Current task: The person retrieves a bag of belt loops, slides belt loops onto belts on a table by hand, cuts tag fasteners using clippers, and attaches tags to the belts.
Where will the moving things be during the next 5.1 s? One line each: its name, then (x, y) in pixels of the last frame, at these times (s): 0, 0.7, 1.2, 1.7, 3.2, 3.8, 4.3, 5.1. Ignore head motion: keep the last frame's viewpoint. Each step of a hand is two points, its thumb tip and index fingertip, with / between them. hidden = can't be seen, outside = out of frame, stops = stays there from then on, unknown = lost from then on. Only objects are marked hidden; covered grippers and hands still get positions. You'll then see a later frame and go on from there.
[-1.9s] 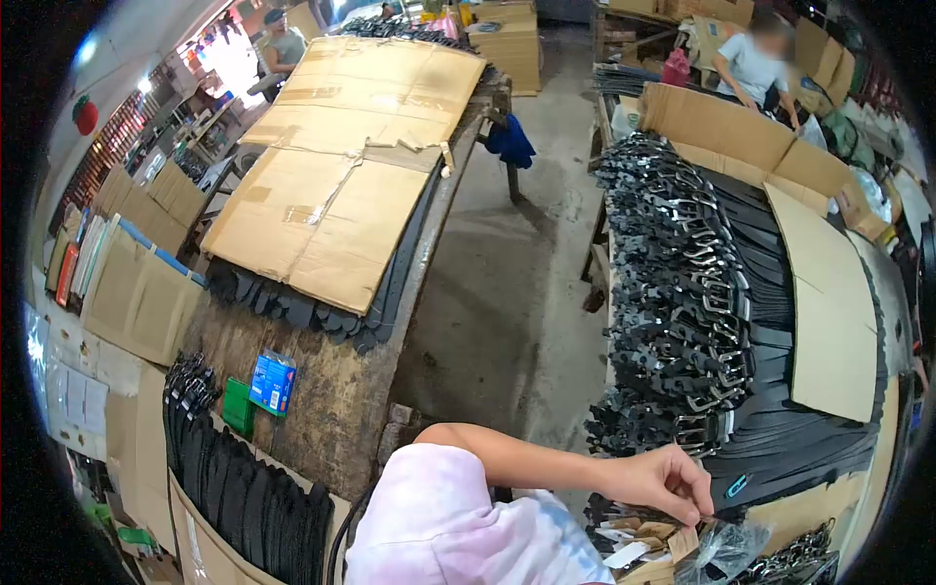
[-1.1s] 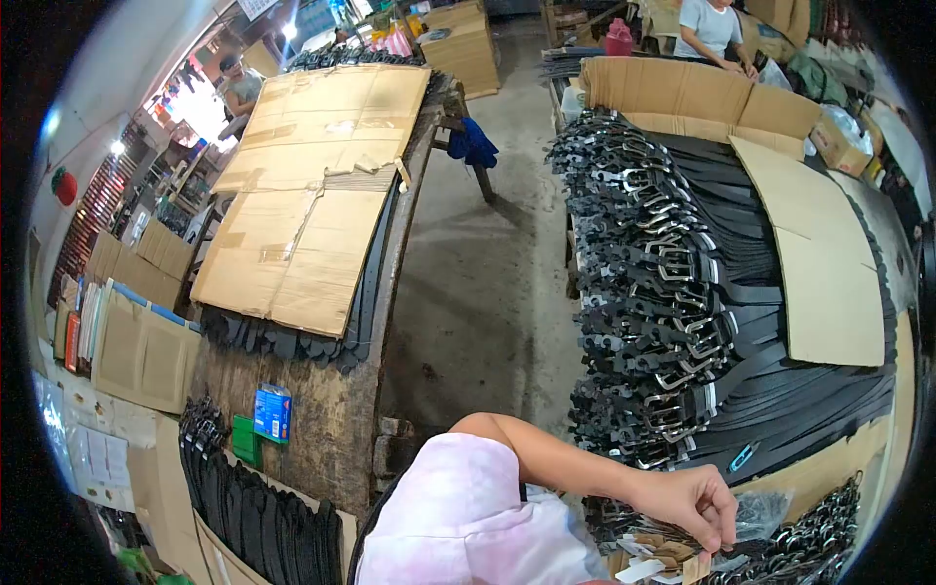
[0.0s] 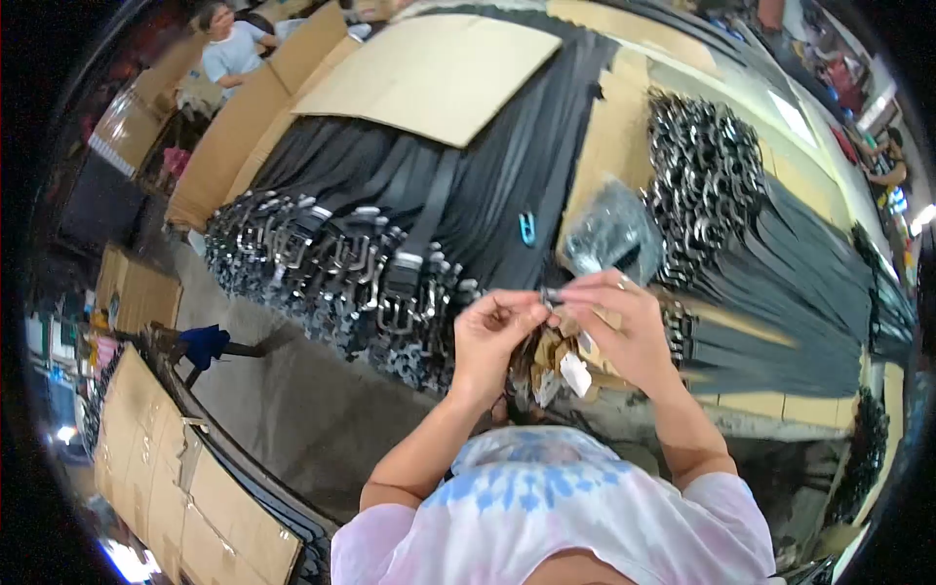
bunch of brown and white hang tags: (557, 358) (585, 360) (586, 367) (582, 384) (636, 327) (609, 310) (621, 317) (620, 310)
round olive-green stool: hidden hidden hidden hidden (649, 472) (649, 472) (617, 486) (607, 484)
left hand: (541, 310)/(538, 301) (578, 309)/(574, 301) (582, 312)/(579, 304) (579, 321)/(579, 313) (622, 273)/(627, 268) (589, 259)/(592, 249) (625, 260)/(631, 247) (639, 252)/(633, 235)
right hand: (575, 311)/(568, 295) (596, 302)/(593, 297) (596, 311)/(600, 302) (607, 311)/(611, 306) (667, 451)/(667, 453) (688, 481)/(672, 497) (590, 515)/(570, 517) (589, 517)/(574, 518)

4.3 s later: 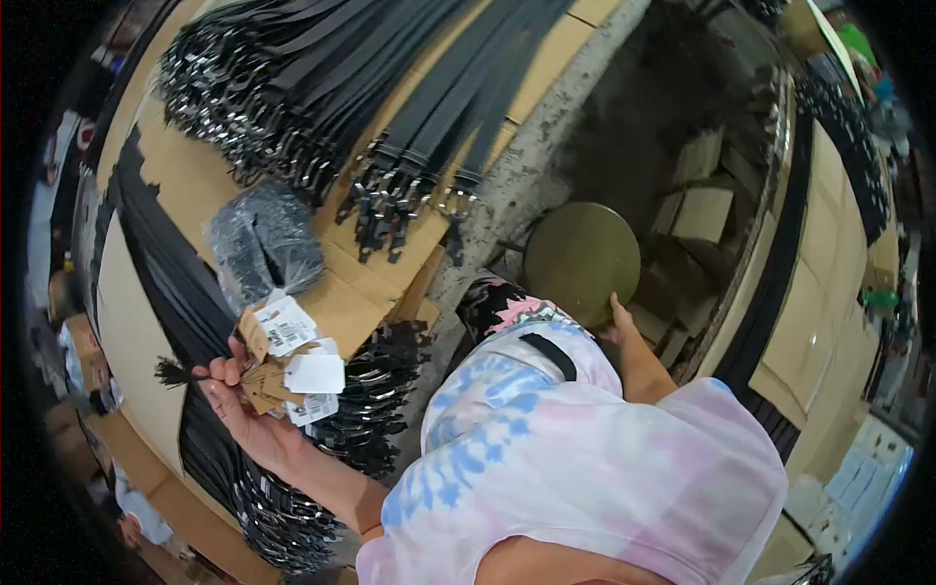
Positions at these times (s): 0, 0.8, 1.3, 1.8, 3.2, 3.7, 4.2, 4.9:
bunch of brown and white hang tags: (285, 363) (295, 328) (293, 323) (294, 328) (348, 90) (474, 11) (508, 42) (417, 305)
left hand: (213, 383)/(204, 361) (212, 339)/(209, 313) (208, 339)/(205, 312) (206, 359)/(196, 327) (285, 111)/(272, 107) outside (451, 21)/(453, 16) (345, 327)/(340, 327)
right hand: (608, 294)/(603, 308) (611, 290)/(609, 300) (611, 301)/(594, 307) (619, 264)/(616, 263) (505, 15)/(497, 11) (570, 11)/(571, 3) (573, 11)/(574, 4) (382, 207)/(344, 183)

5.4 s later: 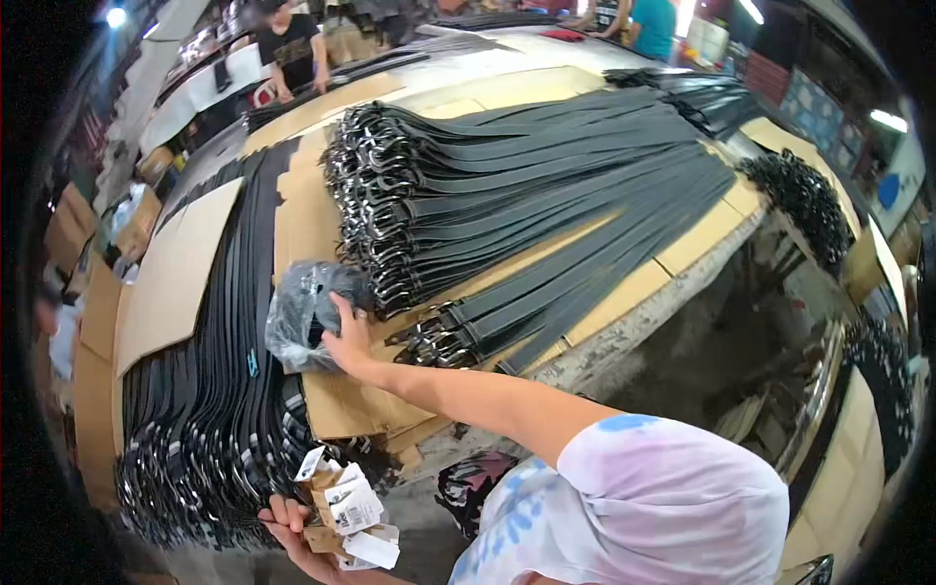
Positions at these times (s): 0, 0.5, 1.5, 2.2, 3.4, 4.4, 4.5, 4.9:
bunch of brown and white hang tags: (345, 515) (352, 503) (333, 473) (289, 410) (333, 339) (335, 328) (336, 332) (349, 333)
plastic bag of black belt loops: (314, 314) (300, 299) (292, 279) stops
single white barcode tag: hidden hidden hidden hidden hidden (410, 263) (464, 266) hidden
left hand: (272, 520)/(263, 504) (268, 508)/(268, 491) (264, 498)/(260, 484) (234, 411)/(227, 398) (296, 315)/(291, 316) (289, 321)/(283, 317) (285, 323)/(277, 319) (281, 323)/(265, 330)
right hand: (328, 332)/(338, 290) (316, 307)/(315, 269) (308, 287)/(328, 261) (455, 265)/(442, 257) (313, 301)/(314, 298) (376, 226)/(369, 232) (426, 231)/(420, 237) (560, 252)/(552, 255)

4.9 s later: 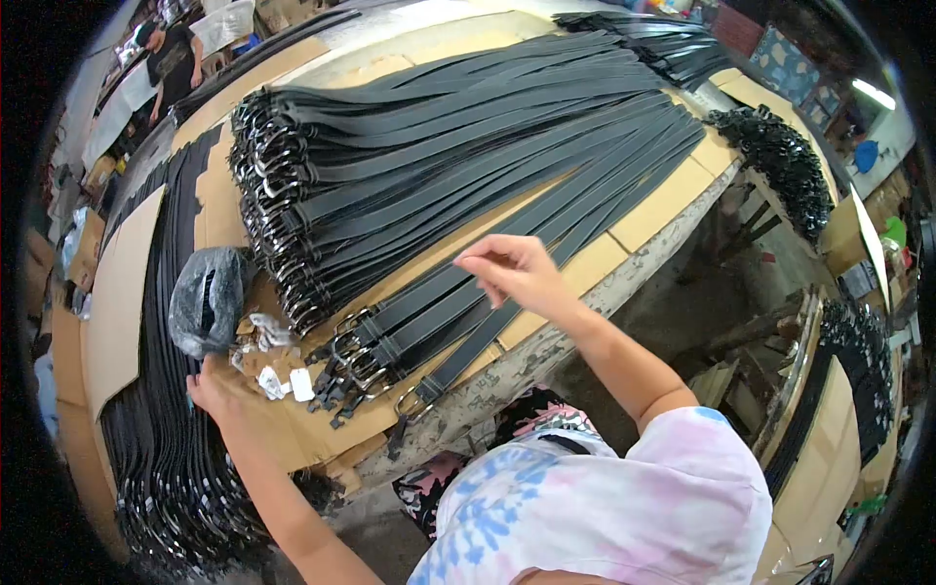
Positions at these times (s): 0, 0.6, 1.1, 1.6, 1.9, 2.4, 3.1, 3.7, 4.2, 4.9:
black belt with metal buckle: (556, 254) (516, 284) (512, 289) (513, 289) (514, 287) (527, 281) (530, 279) (533, 273) (538, 275) (510, 287)
single white barcode tag: hidden hidden hidden hidden hidden hidden (457, 387) (449, 385) (444, 390) (431, 390)
left hand: (207, 352)/(198, 359) (399, 405)/(389, 393) (417, 404)/(409, 396) (419, 405)/(410, 397) (417, 405)/(411, 401) (416, 403)/(411, 401) (422, 382)/(423, 380) (425, 398)/(421, 395) (429, 398)/(425, 394) (431, 399)/(415, 372)
right hand: (470, 261)/(462, 265) (476, 347)/(472, 345) (449, 369)/(443, 366) (453, 372)/(448, 369) (445, 378)/(444, 374) (449, 373)/(443, 368) (447, 384)/(438, 380) (440, 382)/(437, 376) (442, 390)/(441, 382) (434, 396)/(415, 377)

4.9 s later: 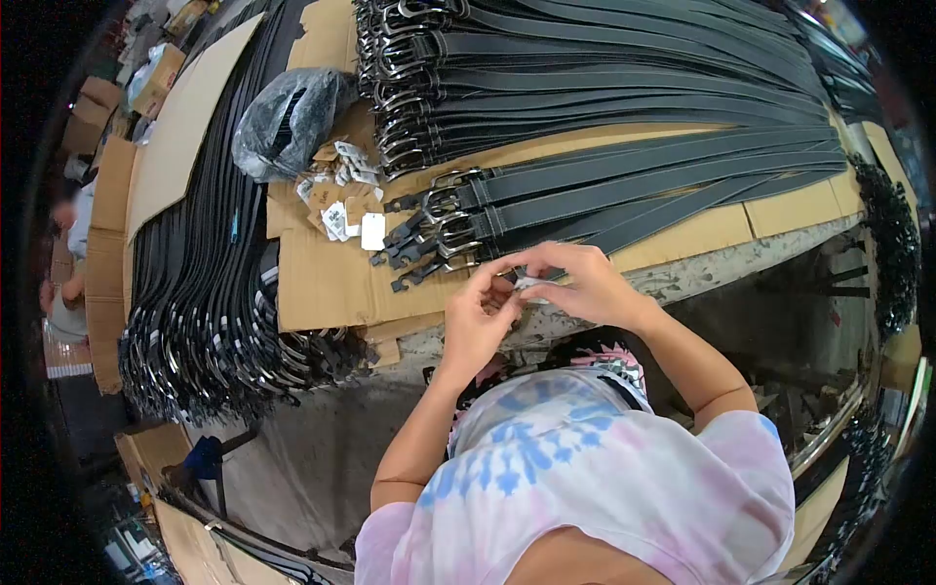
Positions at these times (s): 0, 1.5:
single white barcode tag: (529, 288) (510, 293)
left hand: (522, 297)/(516, 260) (499, 291)/(502, 275)
right hand: (532, 297)/(519, 267) (561, 291)/(555, 296)

